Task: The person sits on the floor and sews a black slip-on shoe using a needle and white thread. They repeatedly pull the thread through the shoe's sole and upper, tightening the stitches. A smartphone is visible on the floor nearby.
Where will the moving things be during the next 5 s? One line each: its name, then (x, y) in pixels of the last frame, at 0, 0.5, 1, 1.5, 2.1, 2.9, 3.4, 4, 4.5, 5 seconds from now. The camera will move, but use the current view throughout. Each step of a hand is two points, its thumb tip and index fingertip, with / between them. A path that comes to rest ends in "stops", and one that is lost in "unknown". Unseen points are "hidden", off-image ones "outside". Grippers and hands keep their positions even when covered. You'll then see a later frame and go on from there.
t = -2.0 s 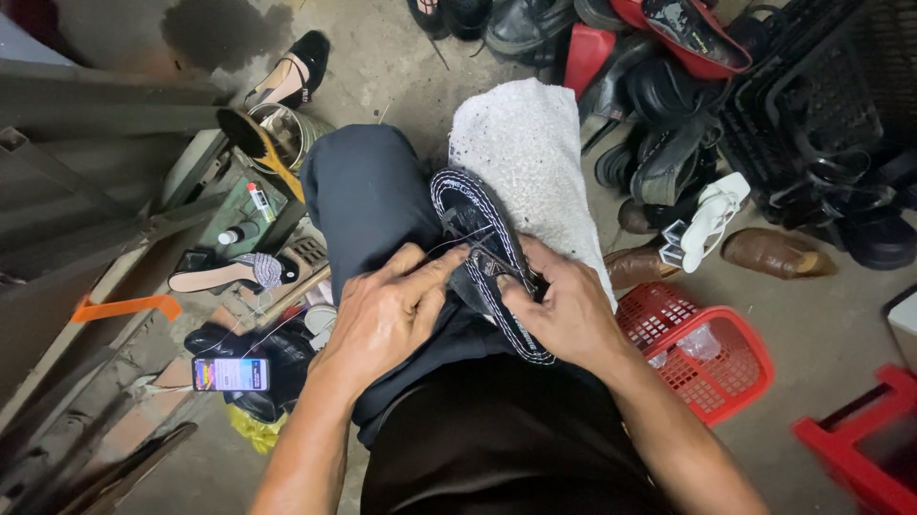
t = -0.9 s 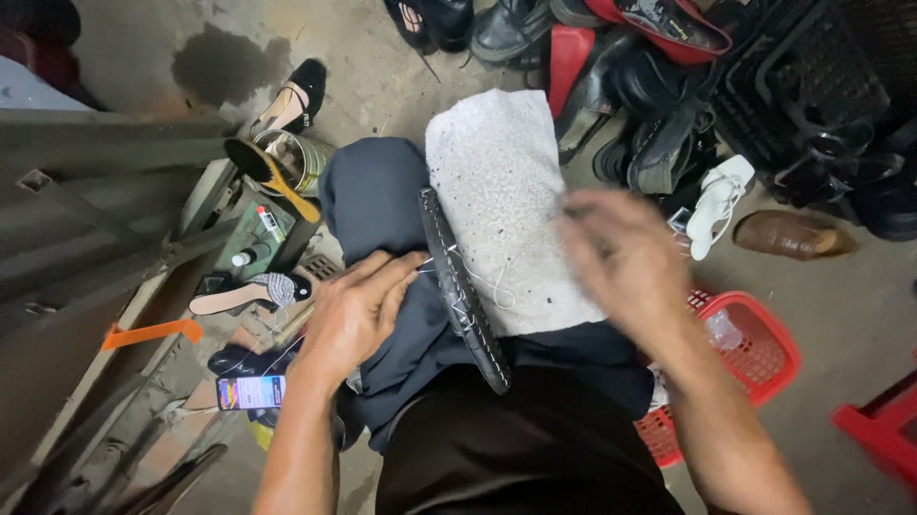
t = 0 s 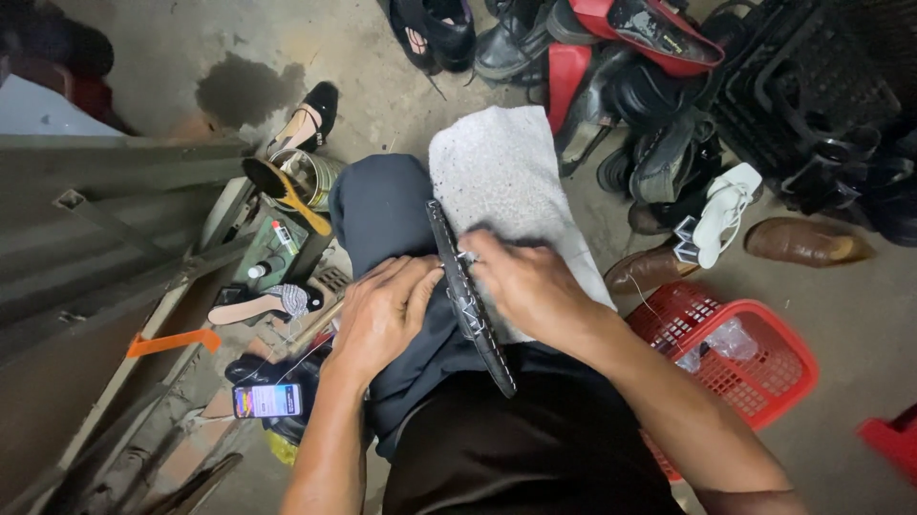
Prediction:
black sandal with white stitching: (470, 298) (472, 295) (477, 288) (477, 286) (485, 280) (488, 281) (499, 274) (508, 270) stops
smartphone with lit screen: (268, 401) (268, 401) (268, 401) (268, 401) (268, 401) (268, 401) (268, 401) (268, 401) (268, 401) (234, 410)
sewing awl needle: (441, 262) (413, 284) (396, 288) (409, 296) (439, 254) (284, 412) (285, 417) (286, 422) (291, 385) hidden
white thread: (467, 257) (465, 259) (459, 254) (444, 266) (466, 254) (410, 291) (445, 281) (443, 310) stops
left hand: (436, 266)/(444, 273) (442, 294)/(400, 300) (411, 292)/(401, 311) (419, 296)/(424, 307) (451, 260)/(445, 259) (292, 413)/(291, 428) (277, 495)/(282, 514) (297, 411)/(299, 407) (300, 377)/(305, 374) (268, 419)/(270, 413)
right hand: (480, 268)/(462, 248) (493, 265)/(475, 245) (580, 271)/(561, 260) (465, 318)/(479, 245) (486, 307)/(494, 279) (490, 304)/(507, 288) (514, 298)/(521, 282) (515, 295)/(545, 303) (521, 298)/(546, 302) (520, 294)/(533, 289)

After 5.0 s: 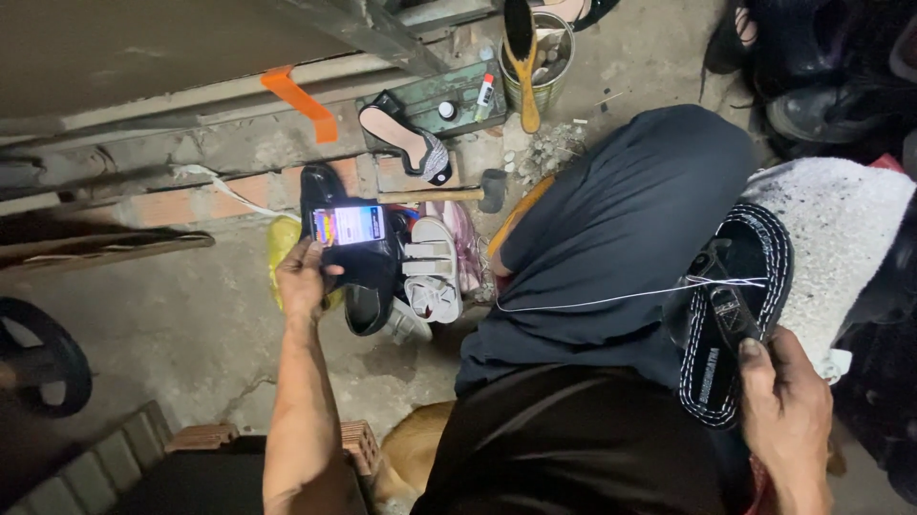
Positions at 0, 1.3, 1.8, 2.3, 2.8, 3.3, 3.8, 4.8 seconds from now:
black sandal with white stitching: (731, 312) (729, 314) (728, 312) (703, 307) (703, 307) (703, 307) (705, 307) (735, 314)
smartphone with lit screen: (348, 225) (352, 177) stops
sewing awl needle: hidden (294, 210) (432, 242) (662, 294) (689, 282) (717, 269) (732, 280) (817, 311)
white thread: (623, 298) (623, 298) (623, 298) (687, 286) (727, 266) (796, 273) (799, 277) outside
left hand: (320, 243)/(323, 239) (316, 200)/(323, 204) (369, 217)/(373, 214) (683, 311)/(693, 269) (579, 254)/(589, 234) (726, 279)/(745, 274) (709, 290)/(739, 277) (770, 324)/(800, 322)
right hand: (754, 348)/(745, 347) (748, 350)/(747, 370) (753, 349)/(746, 348) (846, 356)/(852, 343) (791, 307)/(790, 309) outside/(881, 376) (749, 354)/(734, 336) (788, 372)/(798, 323)

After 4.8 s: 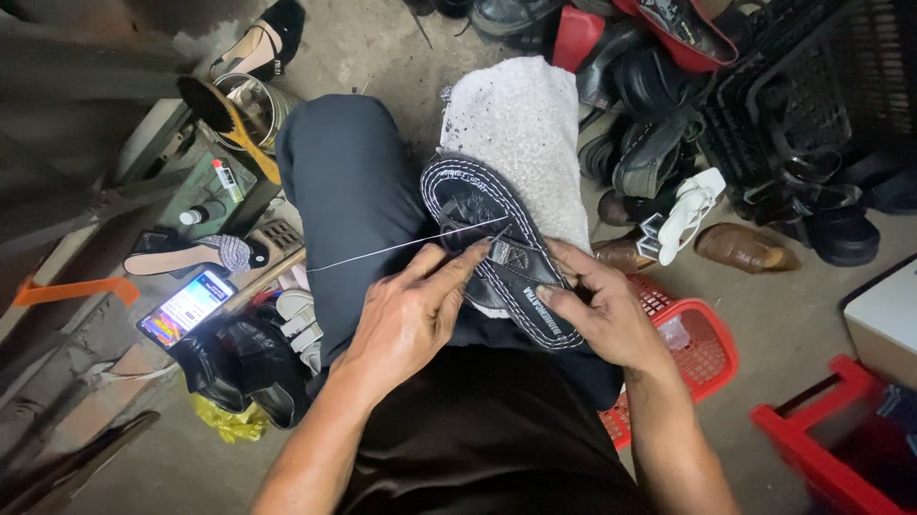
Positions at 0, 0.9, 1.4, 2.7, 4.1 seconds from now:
black sandal with white stitching: (502, 252) (464, 258) (460, 262) (447, 280) (455, 268)
sewing awl needle: (491, 240) (434, 242) (443, 239) (416, 253) (360, 262)
white thread: (415, 242) (415, 242) (415, 242) (452, 291) (401, 237)
left hand: (457, 279)/(487, 257) (390, 275)/(432, 252) (405, 257)/(445, 249) (411, 255)/(413, 269) (389, 256)/(394, 279)
right hand: (536, 291)/(528, 239) (479, 338)/(475, 255) (459, 345)/(469, 259) (488, 290)/(465, 285) (561, 370)/(557, 371)

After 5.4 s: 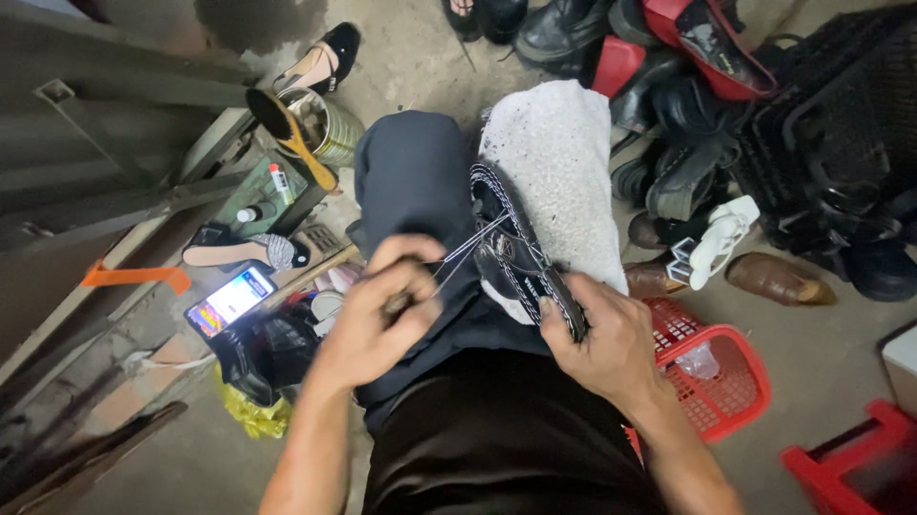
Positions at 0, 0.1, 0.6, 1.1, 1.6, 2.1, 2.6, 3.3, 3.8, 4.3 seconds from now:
black sandal with white stitching: (521, 252) (515, 254) (497, 266) (497, 266) (497, 266) (499, 265) (506, 272) (520, 253) stops
sewing awl needle: (408, 290) (347, 336) (334, 324) (323, 314) (450, 261) (481, 250) (492, 255) (507, 252) stops
white thread: (470, 245) (428, 267) (434, 280) (433, 265) (487, 232) (459, 234) (469, 243) stops
left hand: (438, 306)/(432, 307) (376, 336)/(368, 338) (312, 477)/(307, 489) (344, 307)/(339, 285) (454, 267)/(466, 249) (457, 278)/(486, 252) (459, 277)/(495, 251) (486, 288)/(506, 267) stops
right hand: (548, 303)/(561, 306) (532, 309)/(552, 307) (561, 325)/(562, 297) (579, 244)/(586, 217) (589, 219)/(590, 238) (535, 265)/(526, 239) (546, 297)/(531, 283) (551, 288)/(543, 261) stops

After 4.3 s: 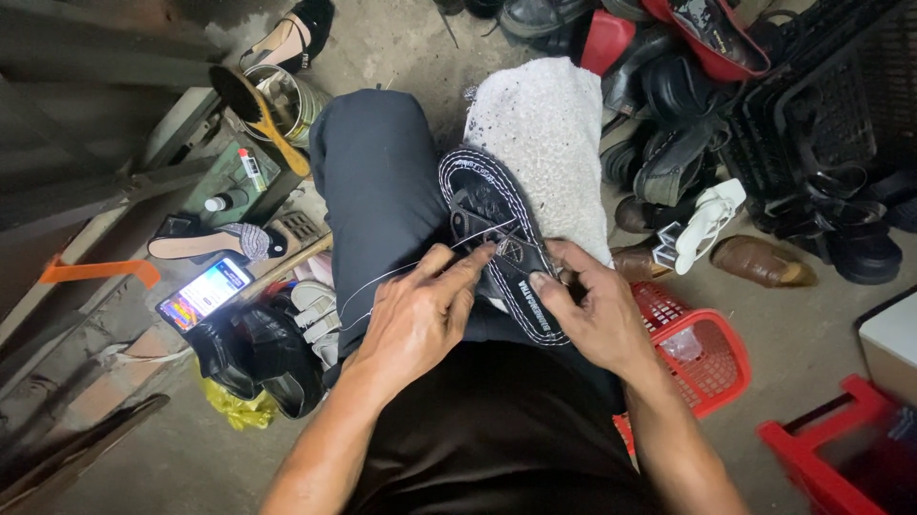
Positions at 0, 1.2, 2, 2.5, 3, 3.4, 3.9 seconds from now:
black sandal with white stitching: (503, 246) (472, 266) stops
sewing awl needle: (497, 243) (444, 244) (446, 250) (443, 248) (447, 251) (446, 254) (434, 260)
white thread: (437, 253) (503, 253) (485, 302) (477, 287) (507, 301) (505, 272) (485, 261)
left hand: (467, 282)/(494, 260) (425, 264)/(446, 257) (439, 252)/(435, 270) (439, 251)/(437, 268) (450, 255)/(451, 253) (458, 271)/(455, 250) (456, 286)/(434, 263)
right hand: (532, 279)/(532, 254) (579, 232)/(585, 213) (507, 298)/(492, 289) (506, 302)/(492, 300) (530, 332)/(522, 334) (508, 281)/(492, 278) (504, 272)/(481, 225)

